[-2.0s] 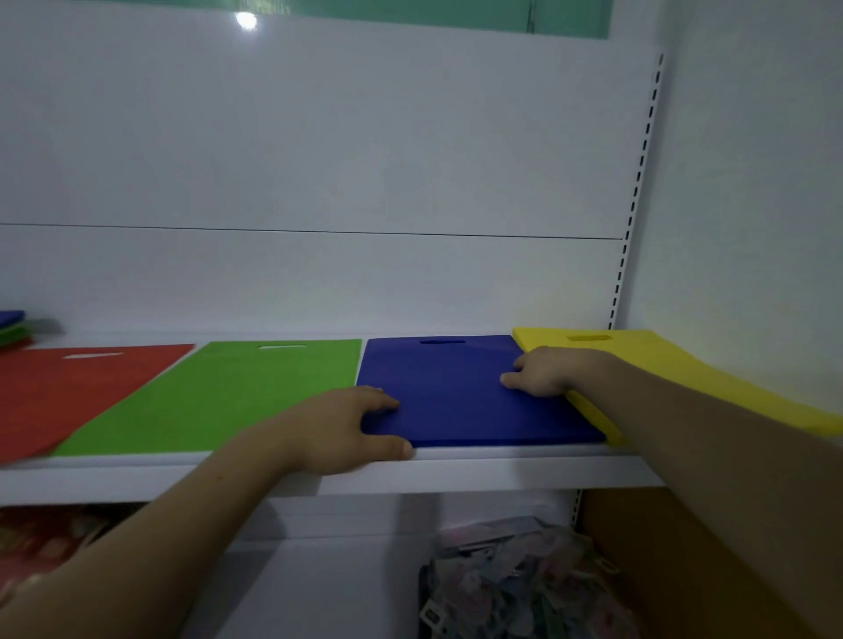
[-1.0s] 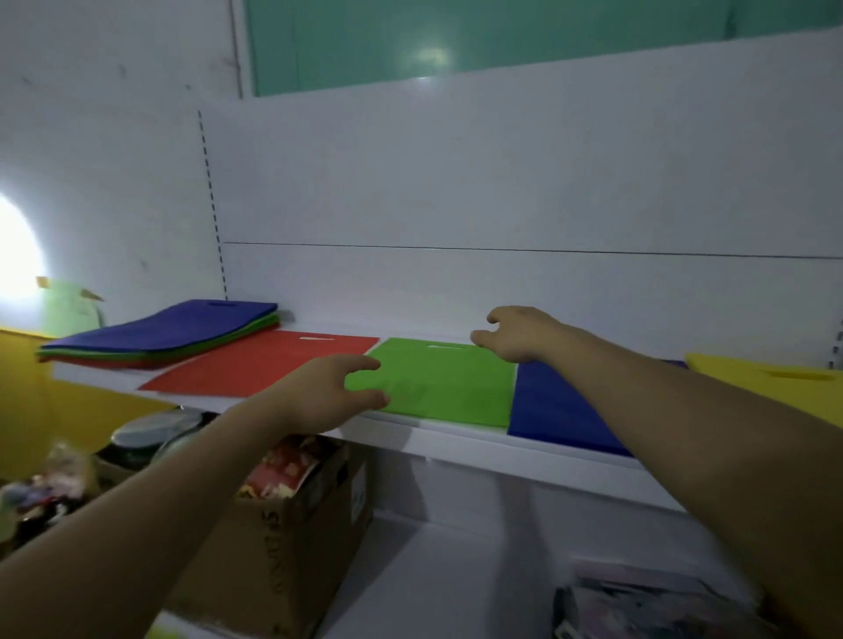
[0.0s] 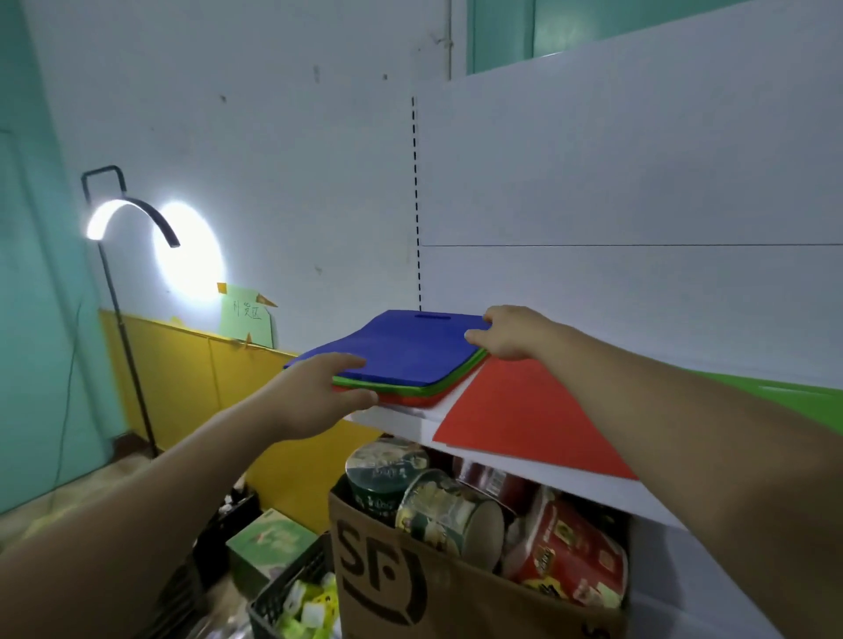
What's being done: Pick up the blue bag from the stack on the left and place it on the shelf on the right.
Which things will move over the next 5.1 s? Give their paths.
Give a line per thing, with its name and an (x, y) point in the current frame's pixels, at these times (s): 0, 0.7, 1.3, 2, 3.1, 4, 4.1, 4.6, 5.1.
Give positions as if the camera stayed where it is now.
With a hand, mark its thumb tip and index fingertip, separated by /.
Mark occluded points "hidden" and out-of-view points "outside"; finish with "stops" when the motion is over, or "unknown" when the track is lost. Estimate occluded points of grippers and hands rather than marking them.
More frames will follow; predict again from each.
blue non-woven bag: (402, 347) (402, 348) (406, 334) (389, 300) outside hidden hidden hidden hidden
left hand: (377, 390)/(368, 355) (359, 350)/(355, 335) (361, 352)/(361, 346) (318, 321)/(321, 295) (471, 513)/(515, 417) unknown
right hand: (466, 331)/(487, 320) (446, 335)/(478, 341) (459, 316)/(469, 283) (449, 265)/(451, 223) unknown

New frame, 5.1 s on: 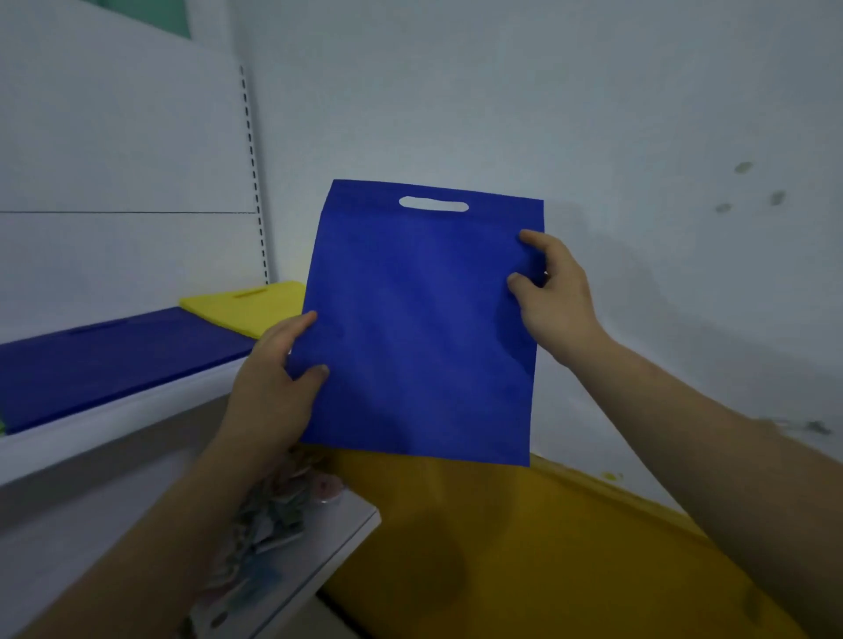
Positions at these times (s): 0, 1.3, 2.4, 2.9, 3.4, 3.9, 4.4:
blue non-woven bag: (421, 324) (119, 352) (131, 361) (99, 356) stops
left hand: (321, 360)/(313, 306) (35, 383)/outside (90, 370)/(46, 351) outside unknown
right hand: (516, 272)/(519, 228) (165, 296)/(152, 271) (141, 319)/(141, 303) outside unknown

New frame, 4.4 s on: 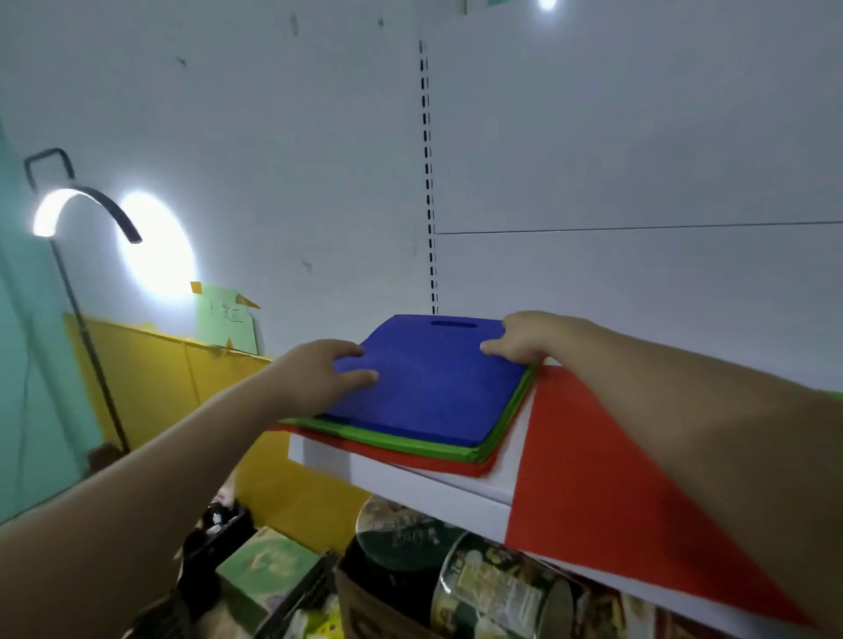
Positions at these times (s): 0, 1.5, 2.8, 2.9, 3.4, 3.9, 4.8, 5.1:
blue non-woven bag: (428, 375) (447, 306) hidden hidden hidden hidden hidden hidden
left hand: (378, 369)/(364, 347) (322, 322)/(328, 280) unknown
right hand: (481, 342)/(512, 333) (528, 227)/(543, 157) unknown

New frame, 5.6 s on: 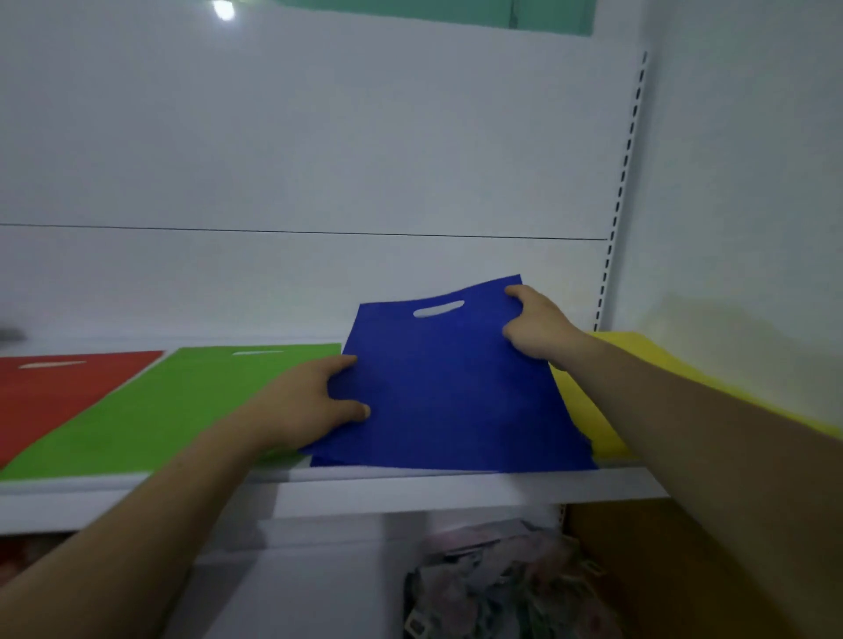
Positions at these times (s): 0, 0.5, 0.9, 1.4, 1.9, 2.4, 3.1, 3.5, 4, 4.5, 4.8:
blue non-woven bag: (445, 382) (439, 396) (439, 396) (438, 395) (410, 370) stops
blue non-woven bag: hidden (8, 348) (8, 348) (8, 348) (8, 348) (8, 348) (8, 348) (8, 348) (8, 348) outside outside
left hand: (369, 403)/(356, 348) (405, 461)/(381, 398) (412, 479)/(384, 401) (405, 476)/(381, 399) (407, 440)/(374, 393) (247, 442)/(235, 388) outside outside outside outside outside
right hand: (512, 323)/(509, 286) (479, 366)/(488, 345) (469, 378)/(475, 366) (466, 374)/(476, 363) (456, 361)/(465, 343) (338, 357)/(356, 331) outside outside outside outside outside

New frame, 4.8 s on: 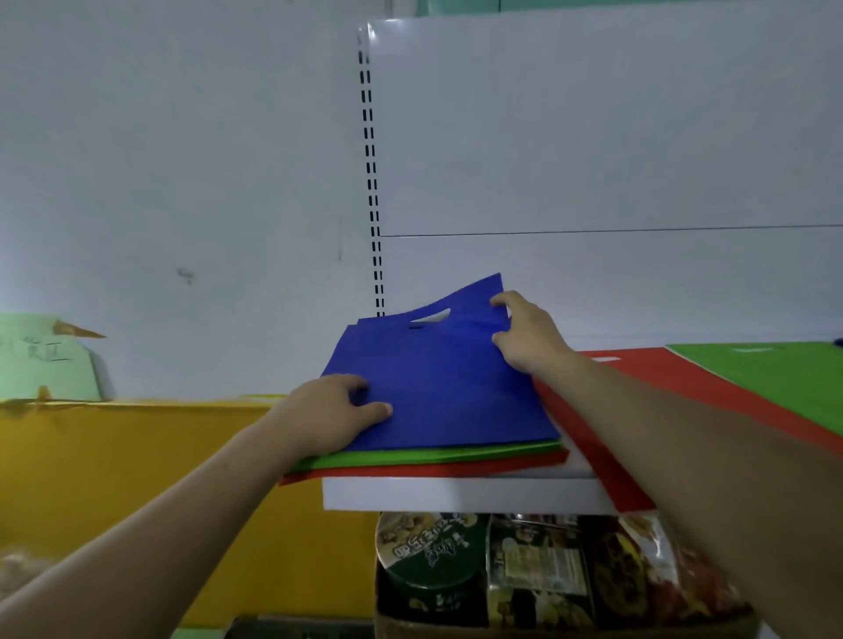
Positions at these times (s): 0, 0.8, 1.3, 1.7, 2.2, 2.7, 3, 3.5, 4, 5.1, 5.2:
blue non-woven bag: (441, 372) (466, 332) outside hidden hidden hidden hidden hidden outside outside outside
left hand: (394, 399)/(367, 377) (356, 350)/(357, 303) (601, 410)/(613, 326) unknown
right hand: (502, 331)/(493, 298) (609, 247)/(610, 193) outside unknown

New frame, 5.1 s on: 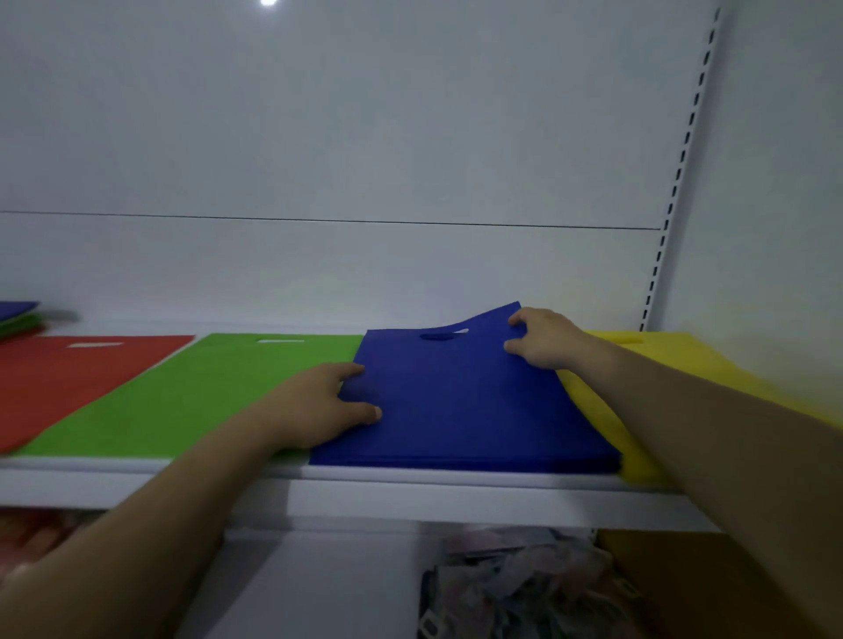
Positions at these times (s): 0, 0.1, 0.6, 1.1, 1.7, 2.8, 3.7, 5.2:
blue non-woven bag: (13, 310) (13, 310) (13, 310) (13, 310) (13, 310) (13, 310) (31, 367) outside
left hand: (382, 409)/(368, 362) (387, 409)/(375, 365) (406, 469)/(405, 399) (391, 418)/(381, 364) outside/(0, 365) outside outside outside
right hand: (505, 339)/(511, 316) (503, 348)/(511, 327) (495, 375)/(505, 364) (461, 353)/(469, 337) (188, 338)/(229, 307) outside outside outside

